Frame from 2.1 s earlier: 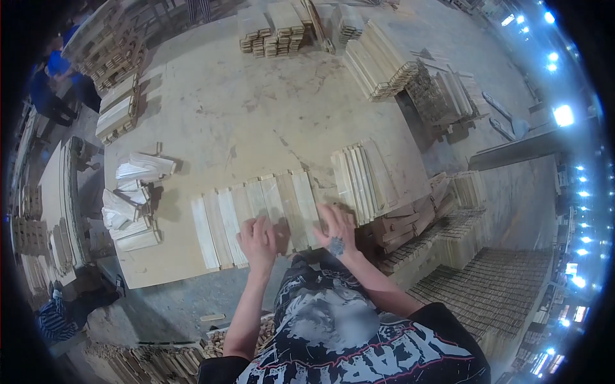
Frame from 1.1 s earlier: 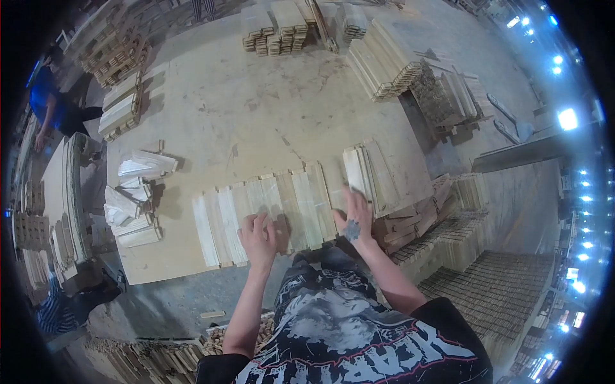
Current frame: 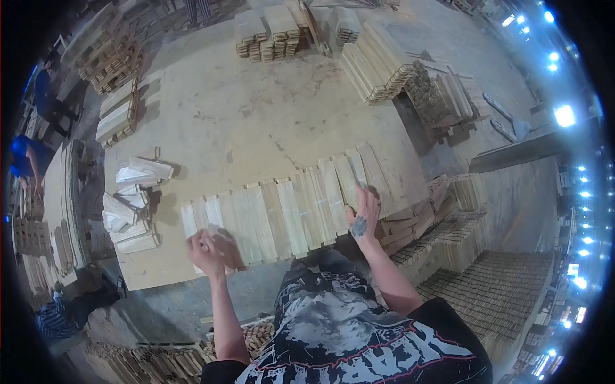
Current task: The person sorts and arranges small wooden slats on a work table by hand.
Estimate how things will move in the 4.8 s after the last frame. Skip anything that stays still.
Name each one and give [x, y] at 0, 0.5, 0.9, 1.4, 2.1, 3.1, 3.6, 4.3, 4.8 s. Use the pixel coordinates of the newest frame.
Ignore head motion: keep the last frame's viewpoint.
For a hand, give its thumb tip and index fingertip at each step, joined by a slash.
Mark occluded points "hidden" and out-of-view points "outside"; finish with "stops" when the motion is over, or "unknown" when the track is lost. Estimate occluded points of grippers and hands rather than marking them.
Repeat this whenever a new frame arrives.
pale wooden slat: [318, 204] [318, 204] [318, 204] [318, 204] [318, 204] [333, 191] [331, 198] stops
pale greenish wooden slat: [348, 187] [348, 187] [348, 187] [347, 186] [363, 184] stops
left hand: [206, 235]/[204, 231] [217, 236]/[216, 233] [221, 232]/[218, 229] [220, 231]/[217, 228] [260, 219]/[257, 215] [366, 213]/[361, 207] [320, 253]/[320, 254] [359, 227]/[364, 231] [297, 258]/[302, 258]
right hand: [352, 206]/[359, 188] [363, 198]/[369, 186] [360, 197]/[365, 190] [345, 201]/[363, 187] [371, 199]/[387, 185] [382, 205]/[386, 180] [382, 208]/[382, 182] [382, 209]/[384, 185] [377, 206]/[380, 188]

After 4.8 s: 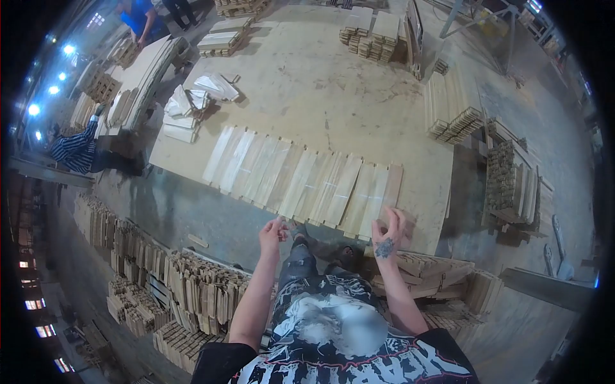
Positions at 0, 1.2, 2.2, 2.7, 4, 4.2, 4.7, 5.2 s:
pale wooden slat: [342, 190] [325, 181] [197, 131] [184, 122] stops
light brown wooden slat: [249, 166] [249, 166] [249, 166] [249, 166] [249, 166] [260, 169] [199, 154] [205, 157]
cream wooden slat: hidden [272, 172] [272, 172] [258, 156] [209, 152] stops
yellowish wooden slat: [359, 199] [359, 199] [349, 188] [333, 190] stops
left hand: [280, 218]/[285, 223] [312, 220]/[314, 228] [187, 156]/[185, 158] [250, 173]/[250, 175] [233, 199]/[232, 201] [251, 205]/[254, 211] [193, 185]/[195, 190] [234, 201]/[239, 208]
right hand: [374, 222]/[387, 208] [332, 220]/[346, 205] [331, 204]/[346, 186] [252, 200]/[269, 173] [313, 223]/[330, 205] stops

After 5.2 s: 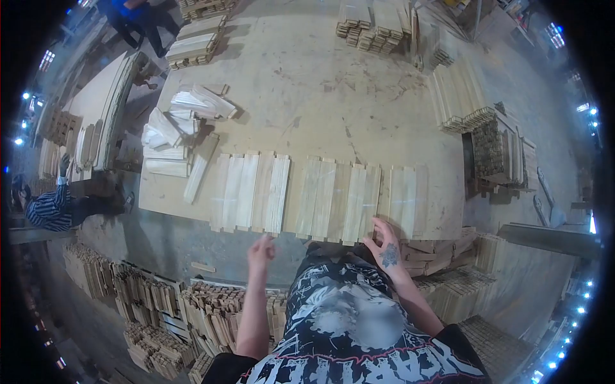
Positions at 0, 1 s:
white wooden slat: [277, 195] [199, 191]
left hand: [262, 235]/[269, 240] [198, 223]/[205, 229]

